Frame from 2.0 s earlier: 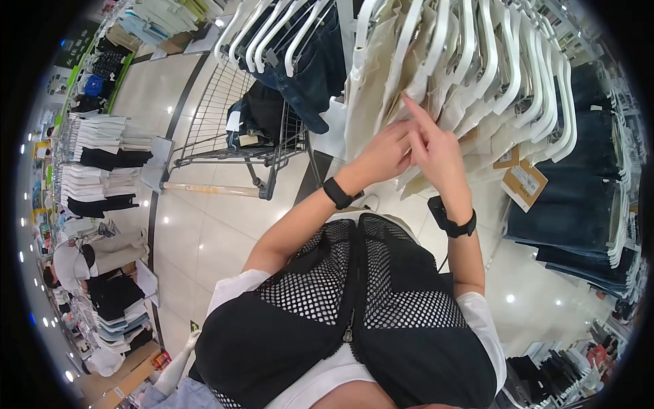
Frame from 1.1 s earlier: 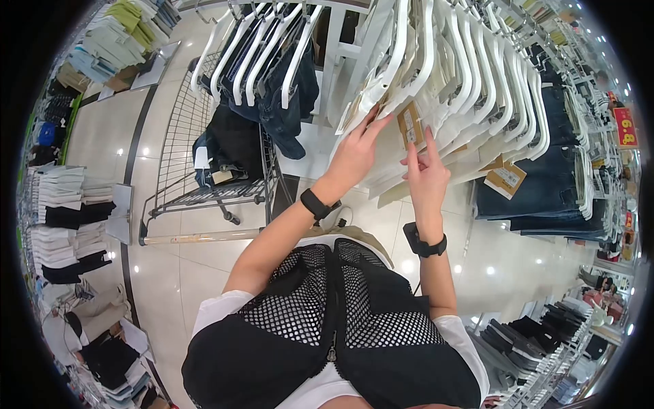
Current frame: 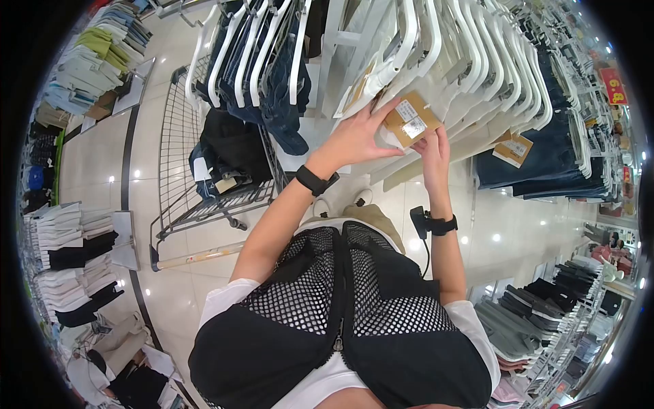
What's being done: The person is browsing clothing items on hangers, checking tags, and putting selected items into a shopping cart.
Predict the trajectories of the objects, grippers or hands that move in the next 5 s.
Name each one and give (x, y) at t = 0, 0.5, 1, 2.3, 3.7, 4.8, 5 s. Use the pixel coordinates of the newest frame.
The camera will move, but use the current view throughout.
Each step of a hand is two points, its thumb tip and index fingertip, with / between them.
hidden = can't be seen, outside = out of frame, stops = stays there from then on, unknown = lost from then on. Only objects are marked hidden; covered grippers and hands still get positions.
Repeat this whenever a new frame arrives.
left hand: (401, 155)/(400, 98) (398, 137)/(403, 106) (395, 126)/(402, 113) (384, 137)/(387, 137) (400, 139)/(385, 88) (401, 142)/(393, 100) (396, 138)/(395, 105)
right hand: (426, 129)/(421, 116) (413, 129)/(415, 111) (397, 134)/(424, 102) (401, 124)/(403, 116) (404, 126)/(401, 113) stops

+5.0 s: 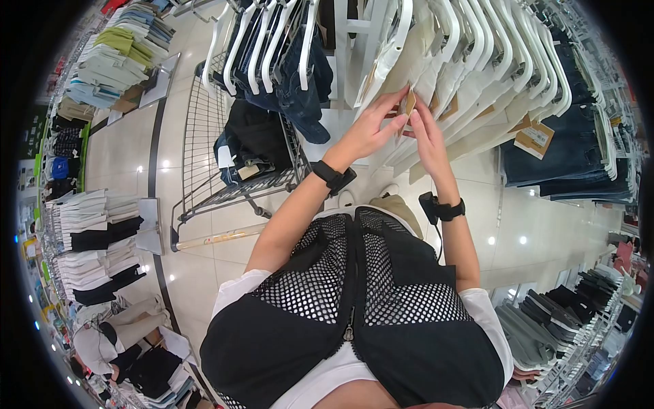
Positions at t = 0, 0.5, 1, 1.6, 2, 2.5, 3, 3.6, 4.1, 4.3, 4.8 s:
left hand: (406, 121)/(405, 88) (408, 124)/(410, 90) (402, 121)/(404, 87) (408, 125)/(402, 86) (411, 129)/(398, 84) (411, 130)/(402, 86) (408, 126)/(403, 87) (406, 124)/(406, 89) (407, 130)/(402, 92) (399, 121)/(395, 91) (377, 103)/(364, 79)
right hand: (414, 113)/(411, 93) (415, 114)/(414, 95) (419, 112)/(412, 99) (414, 125)/(416, 93) (418, 125)/(417, 96) (411, 124)/(409, 101) (416, 113)/(411, 112) (418, 110)/(412, 107) (423, 111)/(413, 106) (420, 111)/(412, 106) (402, 115)/(407, 104)

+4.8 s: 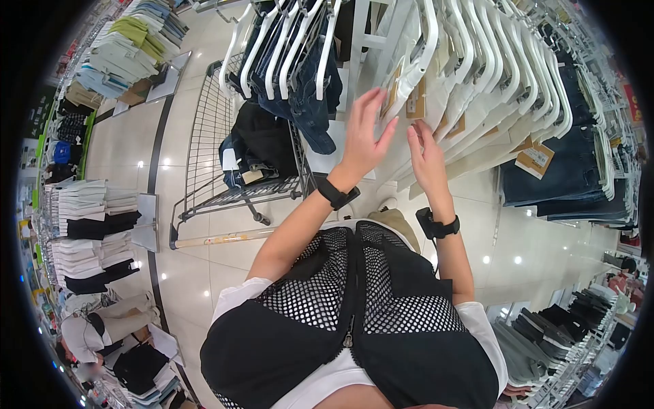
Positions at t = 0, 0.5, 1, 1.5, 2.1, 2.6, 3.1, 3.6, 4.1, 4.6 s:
white trousers on hanger with brown tag: (408, 75) (419, 76) (422, 74) (421, 79) (418, 79) (417, 83) (412, 80) (396, 80) (393, 101) (393, 101)
left hand: (389, 117)/(378, 93) (406, 131)/(409, 104) (415, 130)/(386, 76) (397, 123)/(392, 91) (379, 125)/(391, 99) (411, 134)/(389, 93) (402, 120)/(396, 88) (381, 119)/(374, 99) (392, 154)/(387, 133) (344, 196)/(341, 192)
right hand: (411, 131)/(415, 120) (411, 126)/(410, 117) (414, 130)/(411, 122) (414, 130)/(412, 130) (405, 142)/(404, 140) (394, 150)/(392, 128) (391, 159)/(388, 143) (397, 158)/(397, 141) (401, 177)/(398, 162) (394, 221)/(390, 213)

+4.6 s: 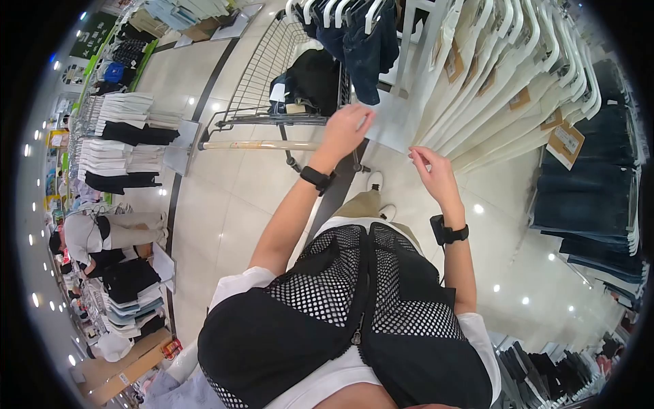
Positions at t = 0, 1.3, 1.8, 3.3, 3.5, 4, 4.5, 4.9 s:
metal shopping cart: (286, 87) (282, 83) (269, 79) (275, 54) (276, 49) (279, 39) stops
left hand: (372, 117)/(370, 114) (299, 135)/(293, 145) (274, 123)/(270, 131) (278, 81)/(273, 89) (279, 77)/(274, 84) (276, 69)/(276, 75) (280, 61)/(277, 68) (281, 59)/(277, 67)
right hand: (415, 155)/(413, 148) (303, 132)/(308, 126) (279, 126)/(284, 119) (277, 88)/(284, 82) (276, 82)/(285, 78) (275, 69)/(282, 70) (300, 52)/(304, 48) (300, 52)/(309, 43)

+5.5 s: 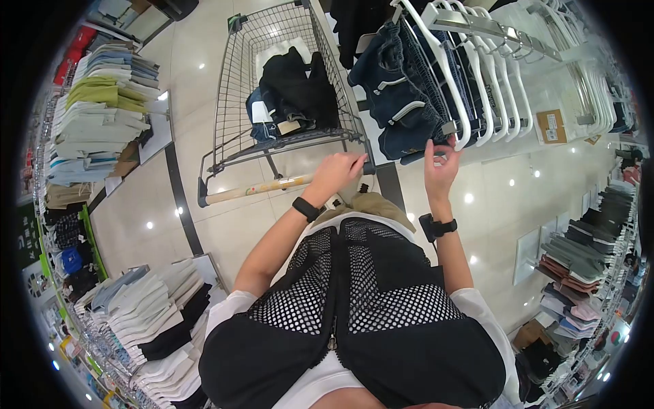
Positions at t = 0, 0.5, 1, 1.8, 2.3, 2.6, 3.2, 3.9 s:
left hand: (365, 159)/(355, 167) (418, 149)/(409, 117) (403, 128)/(403, 111) (402, 128)/(399, 124) (403, 136)/(400, 119) (399, 140)/(399, 122) (410, 145)/(401, 110) (426, 120)/(423, 93)
right hand: (426, 144)/(443, 136) (422, 145)/(430, 128) (440, 126)/(437, 110) (432, 124)/(432, 115) (428, 128)/(427, 117) (428, 128)/(427, 115) (422, 146)/(415, 137) (427, 146)/(429, 138)

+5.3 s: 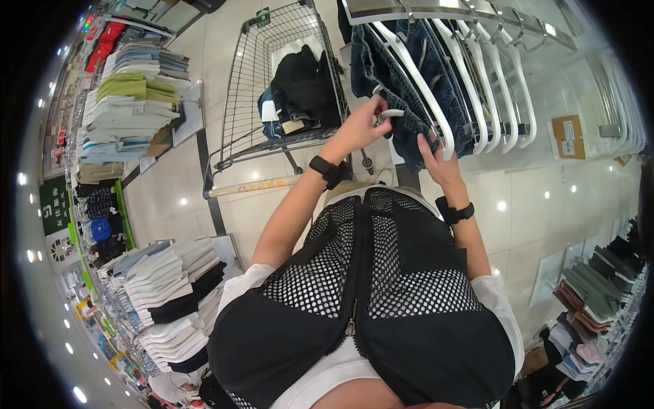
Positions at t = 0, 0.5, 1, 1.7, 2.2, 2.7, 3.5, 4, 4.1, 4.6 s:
dark denim drawstring shorts on hanger: (399, 102) (402, 101) (405, 100) (387, 90) (383, 79) (375, 82) (374, 90) (375, 93) (377, 94) (380, 99)
left hand: (389, 123)/(384, 111) (391, 120)/(386, 101) (385, 102)/(393, 87) (354, 73)/(355, 60) (357, 67)/(362, 59) (368, 89)/(377, 69) (352, 120)/(342, 108) (353, 119)/(348, 107) (352, 121)/(350, 109) (350, 115)/(355, 109)
right hand: (419, 138)/(423, 129) (428, 138)/(431, 134) (431, 135)/(432, 131) (428, 130)/(432, 146) (349, 111)/(357, 101) (368, 99)/(377, 76) (384, 101)/(393, 97) (380, 109)/(393, 103) (378, 113)/(391, 106) (383, 120)/(394, 112)

